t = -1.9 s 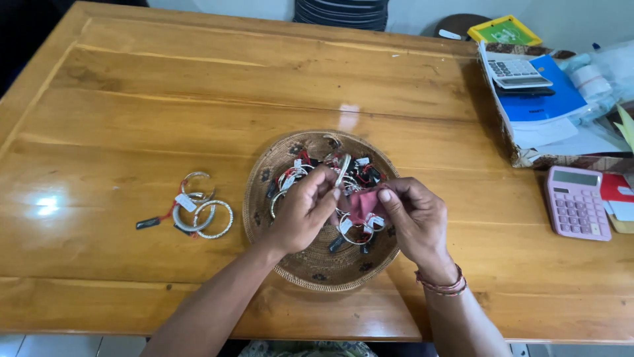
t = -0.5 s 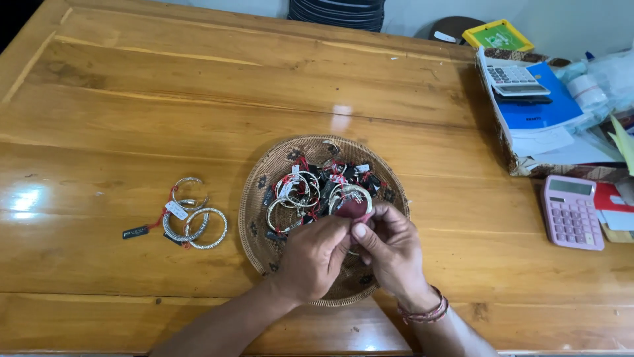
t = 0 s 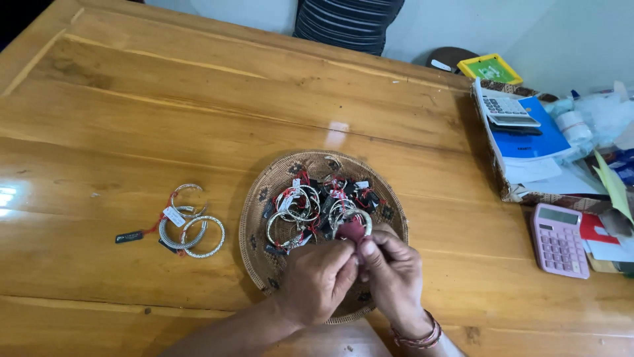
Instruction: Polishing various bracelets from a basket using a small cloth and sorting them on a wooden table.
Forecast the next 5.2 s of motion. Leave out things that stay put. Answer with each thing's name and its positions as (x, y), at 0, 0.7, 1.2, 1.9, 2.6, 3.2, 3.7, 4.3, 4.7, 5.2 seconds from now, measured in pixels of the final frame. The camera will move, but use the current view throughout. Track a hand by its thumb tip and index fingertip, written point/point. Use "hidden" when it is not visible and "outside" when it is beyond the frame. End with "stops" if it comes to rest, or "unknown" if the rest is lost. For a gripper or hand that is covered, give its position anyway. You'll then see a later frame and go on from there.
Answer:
silver cuff bracelet: (352, 225) (348, 220) (343, 218) (353, 224) (351, 225) (349, 224) (363, 238) (355, 230) (362, 224) (365, 254)
small pink polishing cloth: (352, 230) (350, 228) (346, 225) (361, 234) (363, 239) (353, 232) (378, 223) (377, 221) (351, 247) (377, 238)
left hand: (356, 256)/(350, 266) (356, 255)/(349, 240) (351, 246)/(343, 241) (358, 254)/(355, 254) (355, 254)/(353, 258) (353, 251)/(352, 249) (363, 267)/(365, 259) (355, 255)/(355, 259) (357, 248)/(359, 263) (357, 262)/(363, 269)
right hand: (365, 245)/(359, 250) (360, 235)/(352, 240) (347, 250)/(347, 246) (378, 229)/(370, 242) (379, 233)/(369, 257) (366, 240)/(356, 233) (393, 220)/(384, 245) (390, 230)/(371, 255) (357, 246)/(374, 207) (374, 234)/(363, 218)

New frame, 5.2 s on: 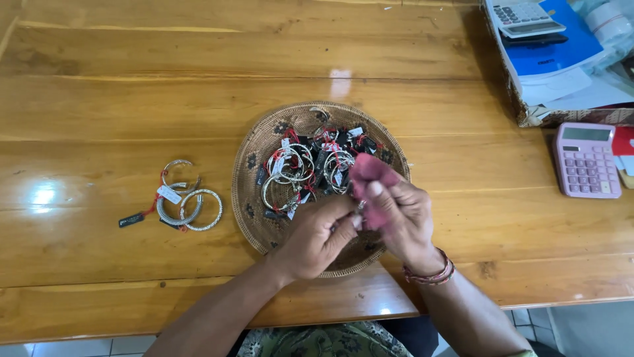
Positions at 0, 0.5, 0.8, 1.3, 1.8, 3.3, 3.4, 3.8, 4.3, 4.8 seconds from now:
silver cuff bracelet: (361, 205) (357, 185) (360, 190) (365, 199) (370, 207) (341, 184) (337, 177) hidden hidden hidden
small pink polishing cloth: (371, 186) (365, 219) (372, 205) (377, 215) (394, 204) (401, 173) (394, 191) (365, 202) (365, 194) (361, 199)
left hand: (354, 214)/(361, 221) (366, 225)/(364, 225) (368, 231)/(375, 218) (365, 229)/(366, 236) (359, 222)/(367, 226) (349, 212)/(348, 212) (349, 209)/(348, 206) (340, 210)/(342, 224) (352, 225)/(352, 236) (358, 223)/(348, 235)
right hand: (367, 183)/(354, 168) (361, 203)/(345, 172) (375, 187)/(363, 187) (373, 209)/(364, 187) (388, 179)/(377, 192) (402, 163)/(394, 165) (385, 184)/(385, 182) (348, 194)/(347, 202) (347, 195)/(346, 198) (353, 199)/(356, 203)

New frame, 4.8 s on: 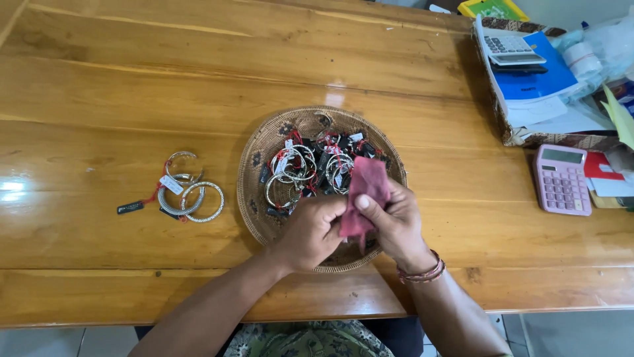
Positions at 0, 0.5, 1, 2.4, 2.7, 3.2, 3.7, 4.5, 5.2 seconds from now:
silver cuff bracelet: hidden hidden hidden (371, 214) (366, 213) (369, 204) (363, 189) (360, 205) (378, 196)
small pink polishing cloth: (365, 195) (372, 192) (380, 190) (384, 219) (374, 224) (390, 202) (375, 207) (370, 191) (389, 189)
left hand: (362, 216)/(351, 228) (354, 216)/(345, 223) (362, 222)/(352, 221) (376, 240)/(368, 239) (370, 241)/(369, 236) (361, 224)/(361, 229) (359, 213)/(362, 218) (350, 216)/(354, 211) (368, 224)/(348, 190)
right hand: (358, 195)/(360, 200) (366, 190)/(366, 198) (366, 190)/(362, 205) (377, 185)/(374, 201) (367, 200)/(366, 203) (403, 165)/(391, 178) (362, 202)/(365, 171) (377, 185)/(369, 192) (388, 177)/(373, 192)

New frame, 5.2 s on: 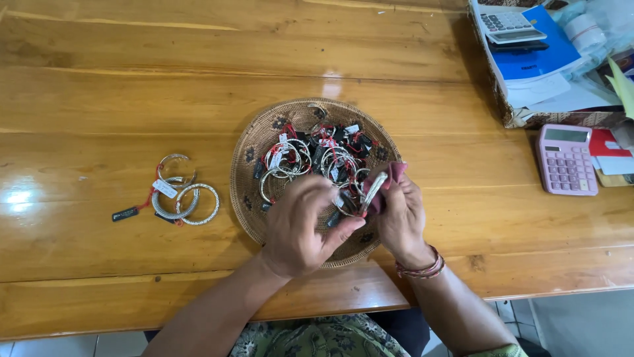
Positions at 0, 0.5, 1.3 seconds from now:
silver cuff bracelet: (372, 192) (364, 202) (333, 193)
small pink polishing cloth: (384, 184) (366, 193) (351, 194)
left hand: (362, 223)/(340, 189) (363, 226)/(351, 230) (336, 204)/(341, 216)
right hand: (383, 172)/(368, 188) (366, 170)/(352, 192) (357, 185)/(348, 171)

